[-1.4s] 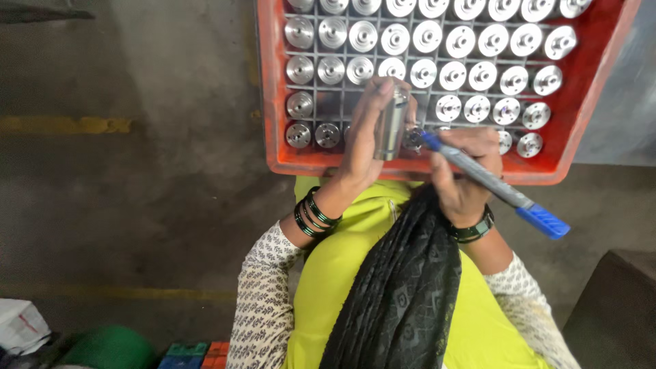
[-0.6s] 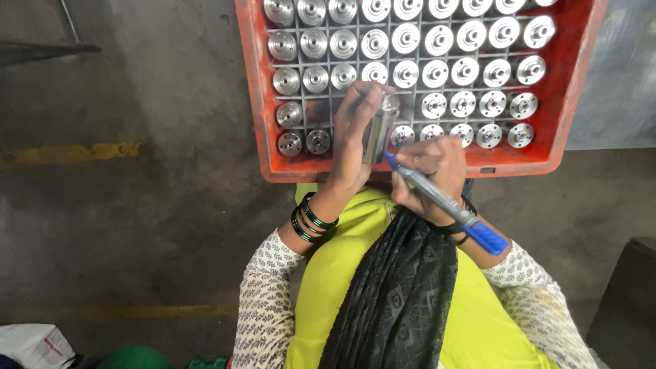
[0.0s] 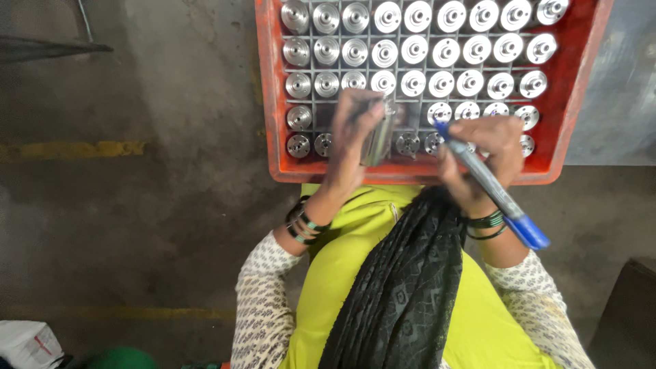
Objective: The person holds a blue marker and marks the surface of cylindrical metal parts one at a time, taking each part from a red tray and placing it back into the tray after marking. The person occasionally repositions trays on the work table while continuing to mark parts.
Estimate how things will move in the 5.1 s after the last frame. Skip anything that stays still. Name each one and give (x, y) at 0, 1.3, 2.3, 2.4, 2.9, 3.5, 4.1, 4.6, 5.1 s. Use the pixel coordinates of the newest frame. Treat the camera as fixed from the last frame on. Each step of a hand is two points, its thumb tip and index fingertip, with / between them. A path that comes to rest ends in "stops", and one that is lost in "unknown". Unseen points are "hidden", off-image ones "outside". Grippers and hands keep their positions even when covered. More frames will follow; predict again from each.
blue marker: (490, 184) (465, 171) (461, 192) (449, 207) (468, 210) (493, 139) (485, 185) (497, 178) (471, 195)
cylindrical metal part: (379, 133) (326, 117) stops
cylindrical metal part: (440, 114) (390, 125) (388, 135) (387, 137) (387, 136) (370, 126) (351, 115) stops
cylindrical metal part: (467, 114) (467, 114) (467, 114) (467, 114) (467, 114) (463, 114) (396, 111) (386, 132) (391, 141)
left hand: (377, 113)/(376, 101) (378, 90)/(396, 96) (377, 99)/(391, 104) (387, 100)/(390, 99) (384, 104)/(385, 98) (348, 139)/(356, 117) (379, 64)/(413, 86) (375, 98)/(404, 100) (393, 107)/(401, 108)
right hand: (445, 143)/(461, 134) (436, 153)/(467, 118) (412, 157)/(425, 144) (403, 170)/(414, 160) (401, 186)/(426, 162) (453, 133)/(489, 110) (424, 176)/(469, 148) (434, 150)/(450, 134) (413, 160)/(429, 150)

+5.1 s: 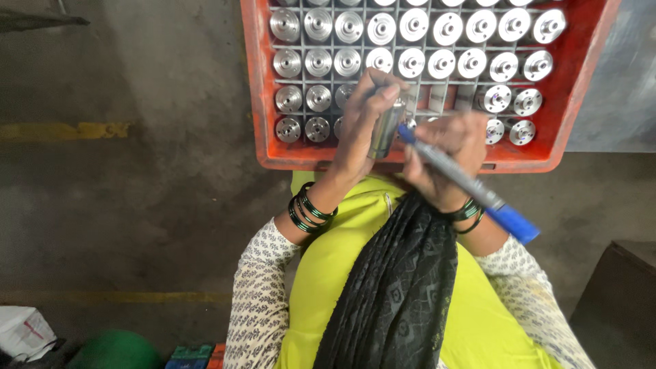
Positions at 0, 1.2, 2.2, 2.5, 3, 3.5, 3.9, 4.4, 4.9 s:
blue marker: (467, 182) (540, 143) (521, 177) (491, 158) (455, 193) (442, 203) (454, 199) (524, 131) (543, 152)
cylindrical metal part: (386, 125) (393, 108) (375, 96) stops
cylindrical metal part: (496, 98) (496, 98) (470, 107) (387, 112) (386, 127) (385, 128) (387, 126) (389, 102) hidden
cylindrical metal part: (527, 101) (527, 101) (527, 101) (527, 101) (527, 101) (527, 101) (527, 101) (511, 104) (516, 93)
left hand: (389, 89)/(398, 91) (404, 128)/(391, 102) (406, 73)/(438, 75) (371, 77)/(392, 76) (394, 98)/(401, 93) (385, 85)/(395, 95) (390, 97)/(395, 88) (389, 123)/(397, 100) (425, 87)/(434, 61)
right hand: (409, 145)/(426, 135) (522, 99)/(547, 90) (458, 144)/(529, 142) (464, 140)/(492, 107) (402, 150)/(419, 141) (398, 161)/(410, 153) (404, 158)/(419, 148) (501, 120)/(533, 108) (484, 133)/(542, 120)

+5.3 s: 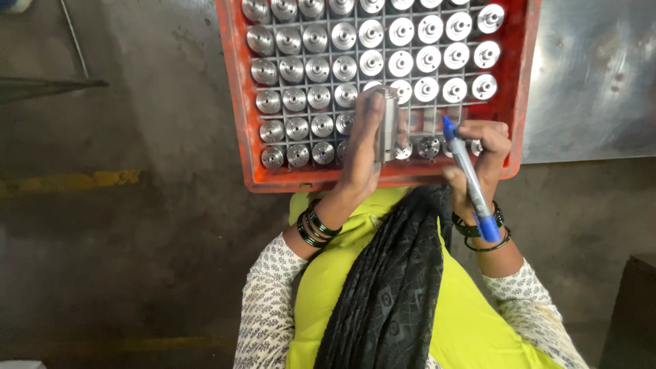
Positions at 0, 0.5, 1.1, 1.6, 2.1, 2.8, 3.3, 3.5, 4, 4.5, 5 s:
blue marker: (470, 179) (474, 186) (458, 182) (470, 177) (485, 140) (494, 142) (489, 158) (502, 178) (482, 185) (507, 170) (518, 165)
cylindrical metal part: (385, 126) (388, 138) (386, 134) (387, 129) (403, 116) (399, 119) stops
cylindrical metal part: (428, 148) (428, 148) (428, 148) (428, 148) (428, 148) (440, 133) (417, 127) (407, 128) (403, 129) (407, 128) (409, 127)
left hand: (372, 102)/(387, 98) (378, 113)/(396, 106) (374, 102)/(389, 98) (370, 94)/(384, 92) (409, 132)/(405, 97) (417, 112)/(414, 78) (407, 94)/(420, 91) (397, 95)/(405, 96) (395, 93)/(403, 95) (399, 93)/(406, 93) (401, 93)/(407, 97)
right hand: (438, 160)/(466, 130) (420, 156)/(439, 147) (409, 157)/(423, 145) (414, 154)/(428, 142) (448, 123)/(467, 114) (437, 135)/(480, 116) (469, 132)/(493, 113) (445, 152)/(461, 138) (434, 158)/(446, 148) (450, 139)/(466, 131) (463, 139)/(474, 131)

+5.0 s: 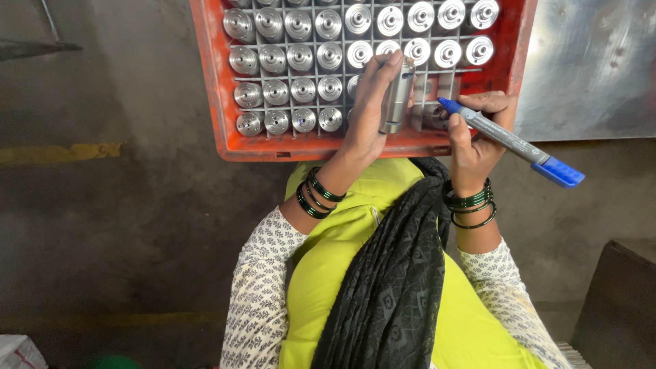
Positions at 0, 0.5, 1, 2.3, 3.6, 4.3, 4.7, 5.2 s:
blue marker: (509, 141) (491, 145) (468, 133) (488, 161) (475, 175) (487, 134) (514, 121) (480, 162)
cylindrical metal part: (438, 117) (438, 117) (438, 117) (386, 103) (377, 104) (400, 92) (415, 84) (415, 84)
cylindrical metal part: (475, 112) (475, 112) (475, 112) (475, 112) (475, 112) (465, 116) (477, 107) (384, 95)
right hand: (454, 113)/(467, 105) (448, 109)/(467, 100) (431, 135)/(458, 102) (426, 131)/(448, 123) (421, 133)/(442, 124) (471, 126)/(484, 108) (462, 127)/(514, 91) (454, 137)/(482, 112)

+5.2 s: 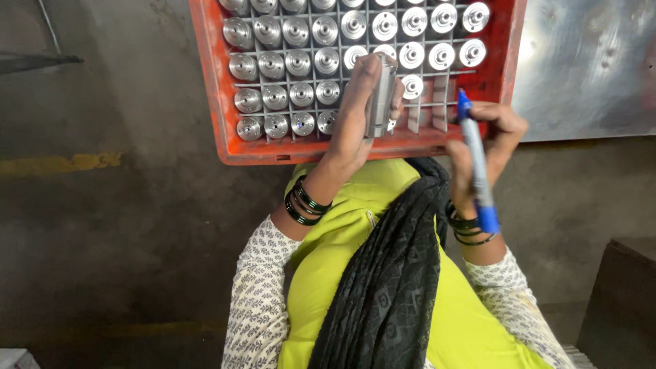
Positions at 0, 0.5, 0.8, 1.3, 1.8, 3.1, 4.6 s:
blue marker: (477, 162) (463, 163) (452, 172) (458, 160) (464, 130) (500, 128) (448, 162)
cylindrical metal part: (380, 98) (377, 112) (379, 107) (377, 108) (387, 114) (438, 86) (438, 86)
cylindrical metal part: (388, 122) hidden hidden hidden hidden (362, 108) (375, 109)
left hand: (368, 65)/(388, 69) (371, 82)/(392, 81) (366, 69)/(391, 73) (364, 66)/(385, 72) (388, 72)/(398, 63) (361, 70)/(378, 66) (361, 64)/(374, 69)
right hand: (451, 138)/(477, 113) (406, 129)/(419, 117) (401, 134)/(412, 124) (404, 126)/(417, 118) (422, 103)/(447, 86) (477, 90)/(508, 77) (401, 125)/(419, 115)

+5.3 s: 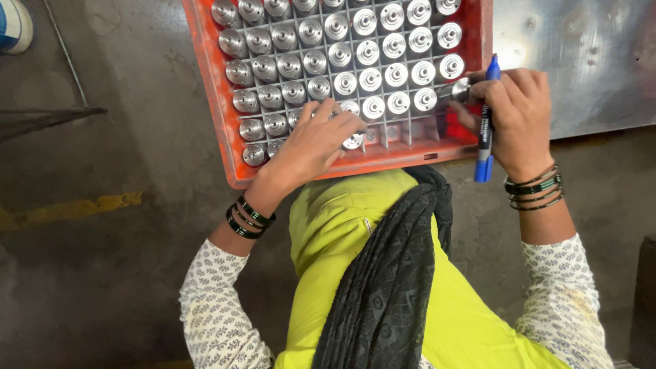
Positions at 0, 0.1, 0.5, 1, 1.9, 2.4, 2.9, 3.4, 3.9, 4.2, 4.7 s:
blue marker: (487, 119) (492, 119) (490, 118) (448, 157) (429, 168) (429, 137) (495, 141) (496, 143) (476, 150) (443, 172) (441, 164)
cylindrical metal part: (352, 137) (352, 137) (349, 129) (356, 119) (356, 125) (365, 130) (452, 118) (461, 127) stops
cylindrical metal part: hidden hidden hidden hidden hidden hidden (328, 142) (330, 135) (362, 125) stops
left hand: (343, 149)/(360, 126) (345, 147)/(364, 126) (341, 157)/(335, 103) (344, 92)/(362, 91) (337, 91)/(357, 95) (355, 95)/(359, 81) (322, 155)/(339, 131) (328, 165)/(318, 131) (351, 93)/(375, 93) (349, 93)/(365, 96) (341, 90)/(366, 95)
right hand: (460, 104)/(481, 96) (463, 107)/(485, 100) (446, 111)/(475, 90) (400, 138)/(414, 120) (379, 147)/(388, 137) (388, 128)/(410, 108) (462, 123)/(490, 115) (458, 140)/(482, 117) (441, 123)/(463, 108) (394, 148)/(405, 135) (385, 144)/(392, 133)

